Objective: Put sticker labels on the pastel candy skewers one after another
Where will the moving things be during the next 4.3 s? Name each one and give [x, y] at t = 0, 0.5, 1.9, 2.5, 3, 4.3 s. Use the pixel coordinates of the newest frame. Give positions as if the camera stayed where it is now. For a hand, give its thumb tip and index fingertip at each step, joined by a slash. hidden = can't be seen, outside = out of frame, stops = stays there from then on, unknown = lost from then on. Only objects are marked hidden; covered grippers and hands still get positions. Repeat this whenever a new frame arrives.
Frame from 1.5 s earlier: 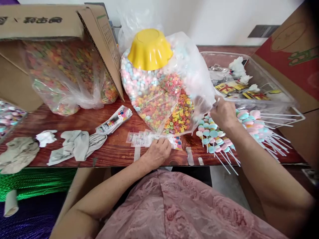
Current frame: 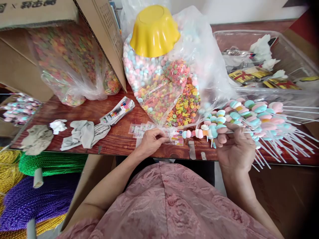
pink and blue candy skewer: [198, 133] [189, 139] [173, 138] [170, 136] [166, 139] [166, 149]
clear printed candy wrapper: [170, 137] [168, 137] [177, 138] [175, 136] [173, 138] [167, 148]
left hand: [167, 139]/[165, 140] [168, 139]/[166, 140] [187, 151]/[182, 140] [177, 145]/[177, 126] [180, 145]/[177, 124] [159, 151]/[156, 152]
right hand: [239, 126]/[228, 126] [234, 141]/[222, 137] [185, 131]/[185, 131] [191, 123]/[192, 123] [175, 127]/[175, 127] [179, 156]/[175, 157]

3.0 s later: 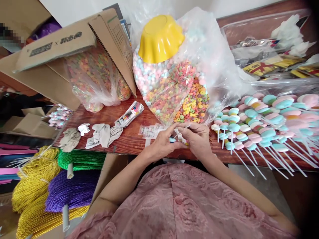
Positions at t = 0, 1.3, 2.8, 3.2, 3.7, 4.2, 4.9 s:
pink and blue candy skewer: [172, 139] [171, 148] [173, 150] [157, 159] [161, 158] [165, 157] [164, 155]
clear printed candy wrapper: [179, 138] [173, 148] [174, 149] [161, 156] [165, 154] stops
left hand: [186, 145]/[183, 125] [165, 150]/[163, 152] [178, 144]/[175, 152] [171, 150]/[166, 154] [167, 161]/[166, 166] [176, 147]/[174, 150] [174, 144]/[175, 146]
right hand: [180, 128]/[180, 127] [183, 156]/[178, 156] [174, 142]/[177, 148] [171, 148]/[165, 144] [170, 158]/[172, 163] [203, 146]/[199, 146] [178, 145]/[171, 143]

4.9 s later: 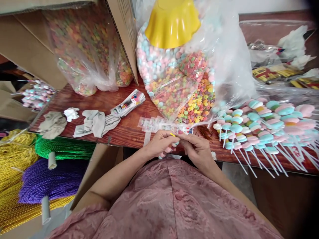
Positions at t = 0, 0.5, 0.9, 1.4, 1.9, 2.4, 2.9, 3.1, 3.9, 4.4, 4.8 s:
pink and blue candy skewer: [167, 150] [172, 145] [180, 145] [165, 173] [170, 169] [167, 173] [176, 156] [180, 154] [178, 148] [173, 140] [166, 146]
clear printed candy wrapper: [169, 148] [177, 139] [185, 136] [169, 175] [175, 171] [172, 175] [184, 160] [185, 153] [182, 147] [177, 138] [171, 142]
gold twist tie: [173, 135] [176, 133] [185, 135] [188, 176] [191, 174] [187, 184] [185, 155] [184, 147] hidden hidden hidden
left hand: [180, 140]/[179, 141] [181, 138]/[178, 144] [189, 143]/[183, 150] [183, 188]/[181, 181] [189, 182]/[188, 176] [186, 185]/[184, 182] [188, 166]/[184, 167] [183, 152]/[180, 158] [180, 147]/[178, 155] [174, 140]/[172, 147] [181, 137]/[178, 141]
right hand: [183, 141]/[176, 138] [180, 143]/[185, 145] [186, 148]/[188, 149] [187, 173]/[179, 172] [196, 170]/[185, 172] [196, 177]/[182, 180] [198, 140]/[191, 139] [195, 147]/[190, 146] [189, 141]/[187, 146] [199, 122]/[199, 126] [180, 142]/[180, 134]

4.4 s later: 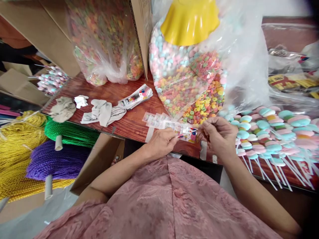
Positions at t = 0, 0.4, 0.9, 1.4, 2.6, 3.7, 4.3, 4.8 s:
pink and blue candy skewer: [175, 137] [168, 142] [174, 147] [165, 160] [164, 140] [159, 160] [181, 129] [169, 127]
clear printed candy wrapper: [179, 136] [173, 139] [175, 146] [169, 159] [165, 139] [163, 161] [181, 129] [169, 127]
gold twist tie: hidden hidden hidden hidden [167, 129] [179, 154] hidden hidden
left hand: [177, 138]/[174, 145] [184, 134]/[180, 139] [180, 148]/[173, 154] [183, 155]/[177, 161] [172, 134]/[168, 141] [178, 167]/[176, 165] [177, 146]/[178, 145] [171, 135]/[173, 112]
right hand: [204, 122]/[204, 126] [183, 140]/[184, 133] [179, 144]/[180, 151] [185, 147]/[181, 150] [172, 135]/[168, 131] [185, 164]/[178, 166] [183, 138]/[183, 140] [169, 136]/[169, 140]

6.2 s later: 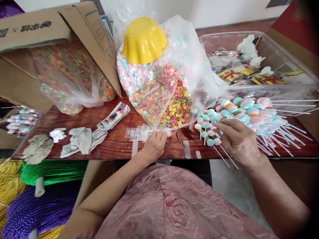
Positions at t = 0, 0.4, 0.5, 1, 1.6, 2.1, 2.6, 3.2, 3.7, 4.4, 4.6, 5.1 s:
blue and orange candy skewer: [211, 120] [215, 125] [206, 138] [192, 146] [194, 146] hidden hidden [172, 140] [171, 138] [168, 141] [169, 142] [167, 144]
clear printed candy wrapper: [164, 133] [164, 133] [164, 133] [164, 133] [164, 133] [164, 133] [160, 136] [156, 138] [155, 139] [156, 140] [159, 142] [160, 146]
left hand: [161, 140]/[165, 136] [157, 139]/[158, 142] [157, 140]/[157, 143] [156, 139]/[154, 142] [161, 142]/[162, 140] [158, 142]/[158, 141] [153, 140]/[153, 143] [154, 141]/[150, 145] [153, 142]/[151, 147] [155, 144]/[152, 148] [157, 144]/[157, 142] [169, 150]/[163, 146]
right hand: [219, 129]/[211, 125] [254, 132]/[251, 123] [236, 137]/[233, 132] [205, 146]/[202, 146] [206, 148]/[203, 147] unknown

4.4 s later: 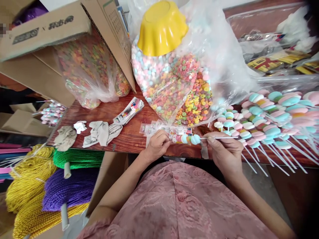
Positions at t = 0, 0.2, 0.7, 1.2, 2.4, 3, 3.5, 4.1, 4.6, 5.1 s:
blue and orange candy skewer: [186, 139] [189, 140] [186, 143] [183, 144] [185, 146] [185, 146] [182, 148] [178, 143] [180, 135] [166, 116]
clear printed candy wrapper: [173, 137] [176, 140] [178, 143] [176, 146] [180, 150] [174, 146] [172, 148] [173, 146] [175, 133] [155, 108]
left hand: [171, 141]/[167, 145] [173, 141]/[173, 139] [186, 149]/[179, 144] [189, 159]/[180, 147] [194, 164]/[190, 151] [183, 161]/[182, 148] [185, 161]/[182, 151] [179, 149]/[175, 147] [173, 135]/[178, 130] [162, 103]/[163, 98]
right hand: [210, 137]/[209, 136] [213, 138]/[211, 138] [206, 140]/[205, 142] [199, 140]/[199, 142] [197, 135]/[197, 141] [206, 146]/[203, 148] [201, 149]/[197, 149] [196, 138]/[199, 135] [186, 139]/[184, 144] [182, 128]/[178, 129]

